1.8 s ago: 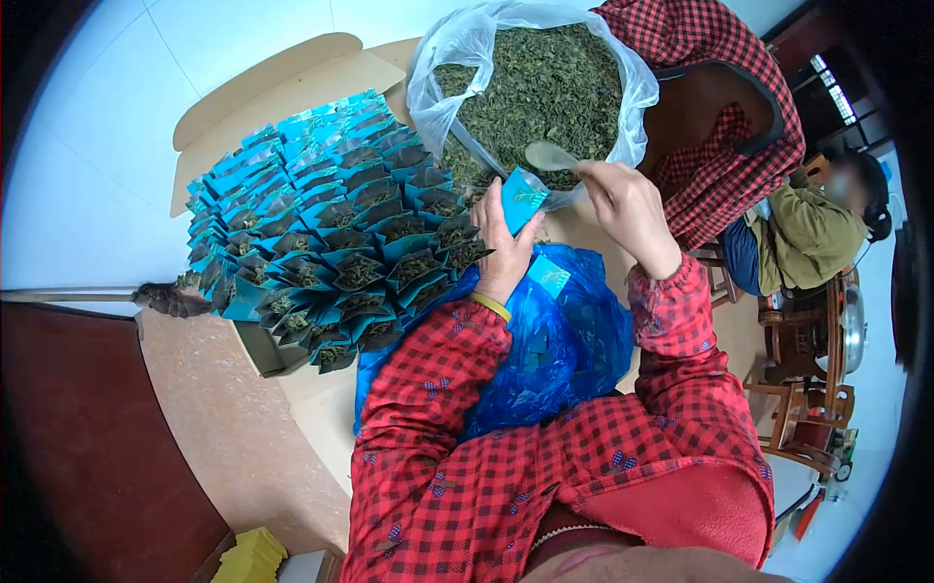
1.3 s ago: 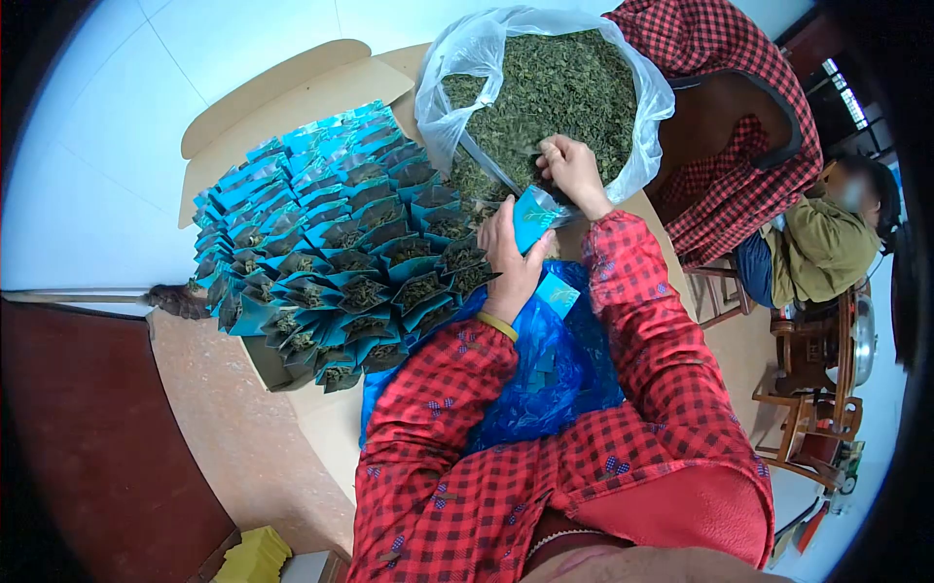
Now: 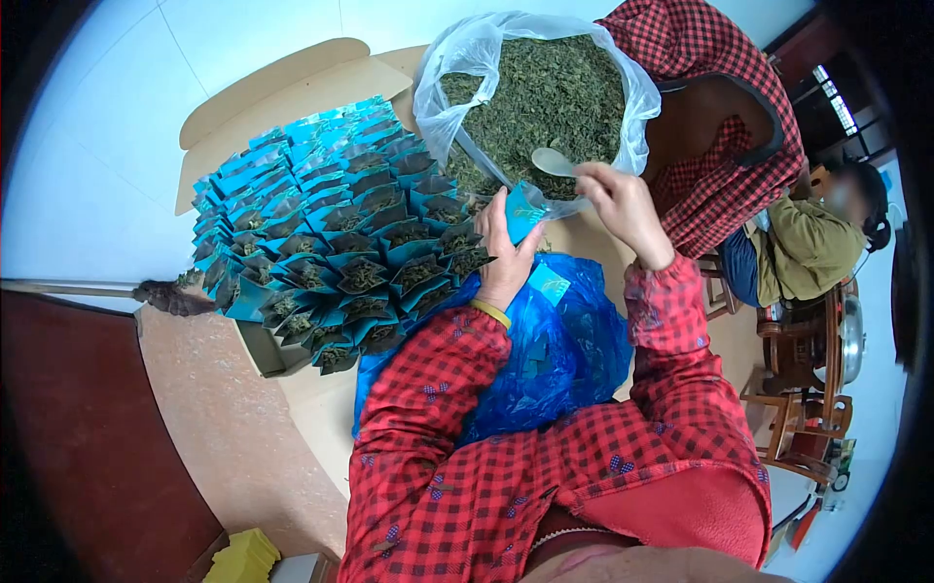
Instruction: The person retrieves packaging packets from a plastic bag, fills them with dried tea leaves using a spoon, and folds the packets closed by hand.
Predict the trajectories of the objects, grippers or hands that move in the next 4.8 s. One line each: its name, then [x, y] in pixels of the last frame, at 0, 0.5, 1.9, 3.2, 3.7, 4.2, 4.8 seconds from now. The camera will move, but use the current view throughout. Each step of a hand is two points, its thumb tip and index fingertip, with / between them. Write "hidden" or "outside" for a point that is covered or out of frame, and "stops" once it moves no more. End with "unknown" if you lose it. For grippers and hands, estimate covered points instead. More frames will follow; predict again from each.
clear plastic spoon: [556, 163] [533, 140] [515, 169] stops
teal foil packet: [524, 211] [525, 212] [528, 223] [552, 185] [225, 328] hidden hidden
right hand: [584, 182]/[579, 180] [553, 136]/[548, 146] [553, 233]/[554, 215] [584, 204]/[585, 190] [238, 311]/[226, 307] [260, 294]/[247, 286] [564, 294]/[562, 277]

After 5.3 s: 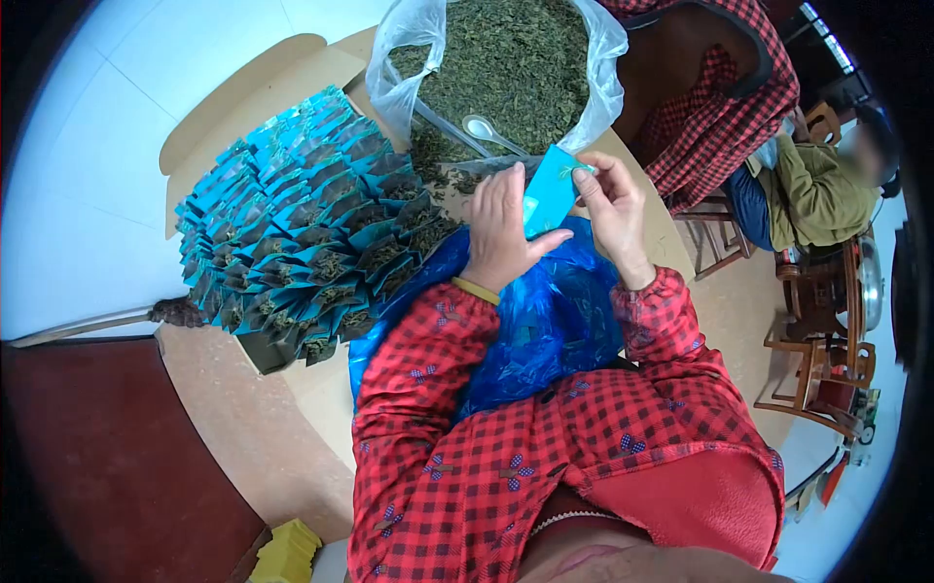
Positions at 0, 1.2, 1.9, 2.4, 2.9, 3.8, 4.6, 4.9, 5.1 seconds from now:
clear plastic spoon: [483, 131] [483, 131] [483, 133] [485, 124] [489, 134] [495, 133] [513, 102] [515, 129] [512, 139]
teal foil packet: [552, 191] [524, 199] [501, 178] [502, 180] [500, 179] [501, 179] [483, 169] stops
left hand: [551, 216]/[518, 163] [544, 222]/[509, 179] [525, 196]/[484, 164] [521, 196]/[484, 163] [521, 193]/[483, 162] [517, 193]/[482, 163] [506, 178]/[467, 153] stops
right hand: [572, 179]/[572, 163] [535, 200]/[535, 200] [509, 151]/[504, 135] [502, 134]/[499, 125] [507, 135]/[505, 136] [529, 121]/[519, 125] [546, 106]/[542, 106] [560, 131]/[554, 124] [559, 146]/[549, 132]

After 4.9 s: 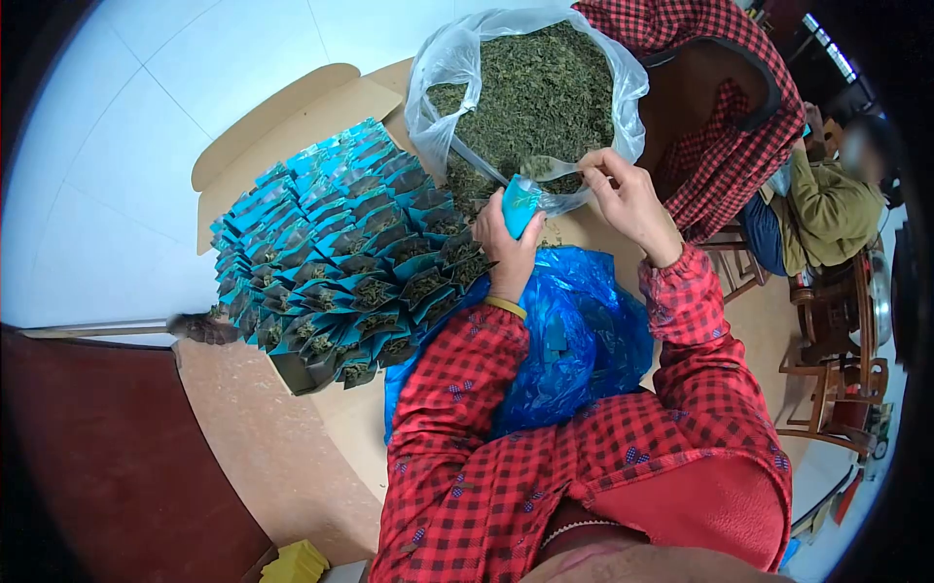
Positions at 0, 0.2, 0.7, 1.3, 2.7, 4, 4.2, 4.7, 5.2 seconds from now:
clear plastic spoon: [549, 169] [547, 180] [547, 180] [546, 159] [547, 155] [542, 154] [545, 176] [534, 205] [545, 191]
right hand: [590, 172]/[585, 165] [590, 186]/[581, 173] [557, 171]/[554, 170] [577, 157]/[571, 157] [582, 159]/[575, 157] [579, 160]/[571, 156] [587, 185]/[576, 174] [572, 223]/[554, 214] [569, 186]/[569, 183]

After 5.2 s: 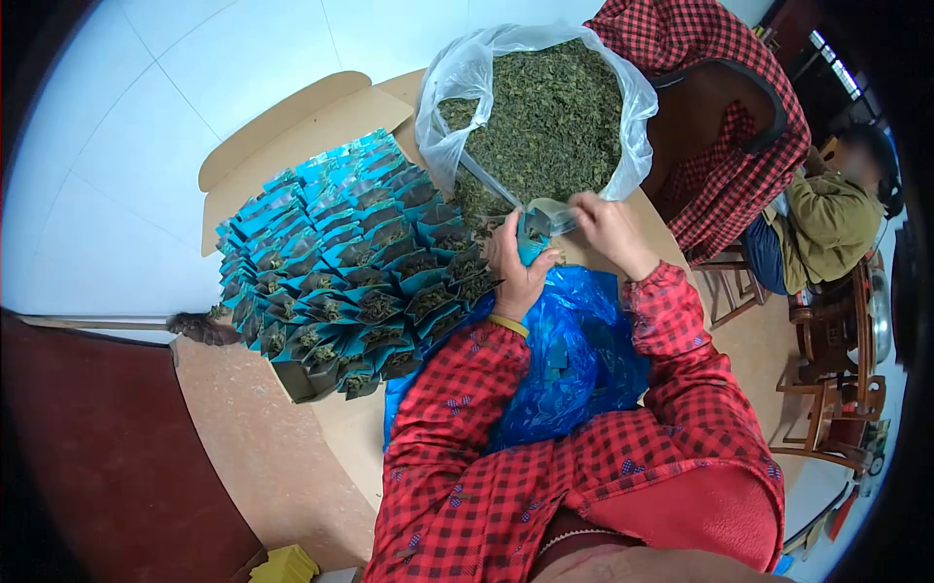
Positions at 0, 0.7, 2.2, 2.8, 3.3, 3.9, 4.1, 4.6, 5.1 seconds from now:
clear plastic spoon: [552, 210] [535, 167] [523, 187] stops
teal foil packet: [533, 236] [533, 229] [541, 236] [546, 238] [578, 249] [573, 236] [575, 230] [573, 222] [342, 465]
left hand: [557, 248]/[516, 210] [548, 240]/[509, 206] [564, 251]/[512, 200] [566, 253]/[523, 202] [558, 246]/[543, 216] [562, 243]/[554, 219] [549, 240]/[543, 219] [568, 232]/[549, 205] [328, 367]/[322, 338]
right hand: [576, 206]/[576, 203] [558, 164]/[555, 165] [556, 249]/[561, 231] [561, 248]/[563, 233] [577, 248]/[570, 220] [558, 249]/[551, 223] [556, 246]/[553, 222] [565, 231]/[573, 227] [368, 358]/[338, 305]

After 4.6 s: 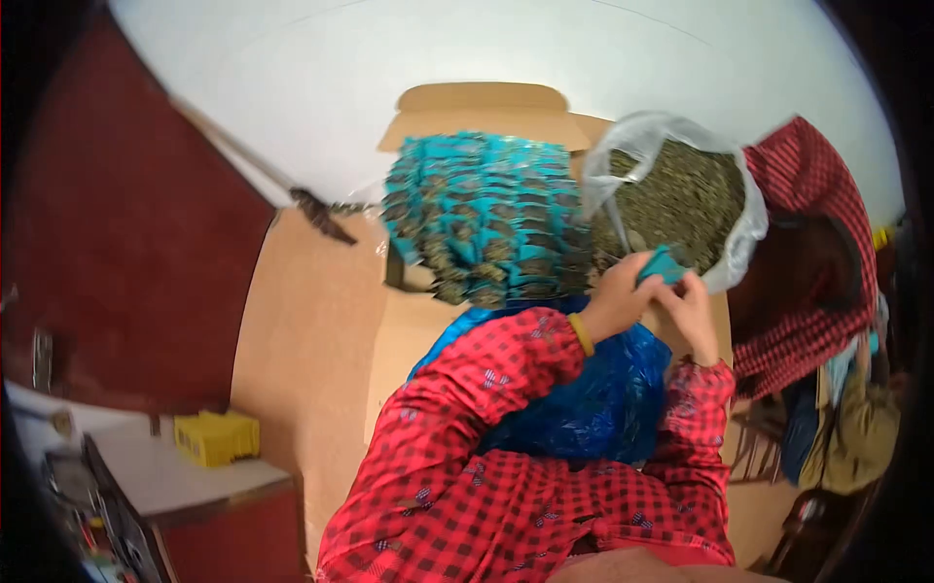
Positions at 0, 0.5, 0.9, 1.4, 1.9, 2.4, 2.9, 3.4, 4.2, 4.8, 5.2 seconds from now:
teal foil packet: [661, 268] [467, 257] [384, 248] [392, 247] [400, 245] [406, 255] [406, 255] hidden hidden hidden hidden
blue plastic bag: [569, 391] [569, 391] [569, 391] [569, 391] [569, 391] [569, 391] [569, 391] [569, 391] [546, 400] [547, 418] [554, 423]
left hand: [655, 278]/[651, 255] [465, 240]/[471, 225] [379, 242]/[382, 234] [392, 246]/[384, 235] [403, 236]/[375, 215] [396, 207]/[381, 190] [388, 231]/[379, 217] [386, 263]/[377, 241] [521, 428]/[506, 402] [496, 495]/[469, 475] [501, 486]/[485, 467]
right hand: [653, 284]/[660, 285] [495, 248]/[497, 209] [401, 249]/[406, 217] [409, 244]/[415, 224] [412, 226]/[414, 216] [435, 249]/[433, 221] [455, 250]/[451, 226] [627, 334]/[624, 322] [545, 431]/[537, 418] [494, 420]/[494, 401] [528, 400]/[528, 389]

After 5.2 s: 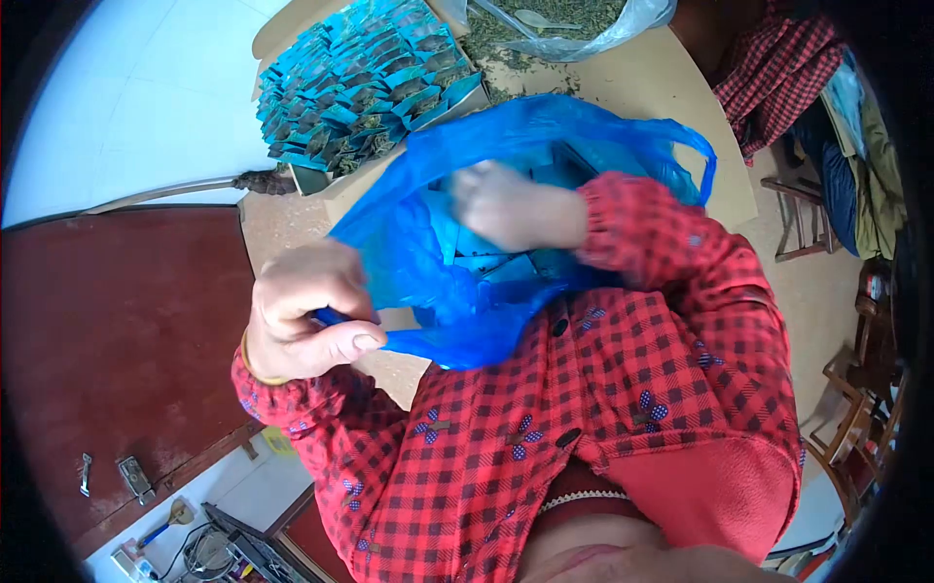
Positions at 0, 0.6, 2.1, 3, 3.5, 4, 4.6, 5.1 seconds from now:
teal foil packet: hidden hidden [630, 64] [548, 37] [547, 21] [568, 31] [543, 44] [535, 40]
blue plastic bag: [496, 230] [494, 215] [533, 165] stops
left hand: [382, 327]/[371, 312] [409, 254]/[398, 230] [635, 104]/[604, 27] [535, 22]/[569, 28] [530, 22]/[549, 19] [587, 59]/[559, 8] [567, 57]/[529, 31] [551, 49]/[516, 30]
right hand: [478, 221]/[473, 210] [434, 214]/[432, 229] [634, 51]/[610, 32] [577, 90]/[563, 47] [580, 41]/[584, 37] [581, 30]/[593, 35] [574, 25]/[572, 17] [567, 29]/[565, 27]

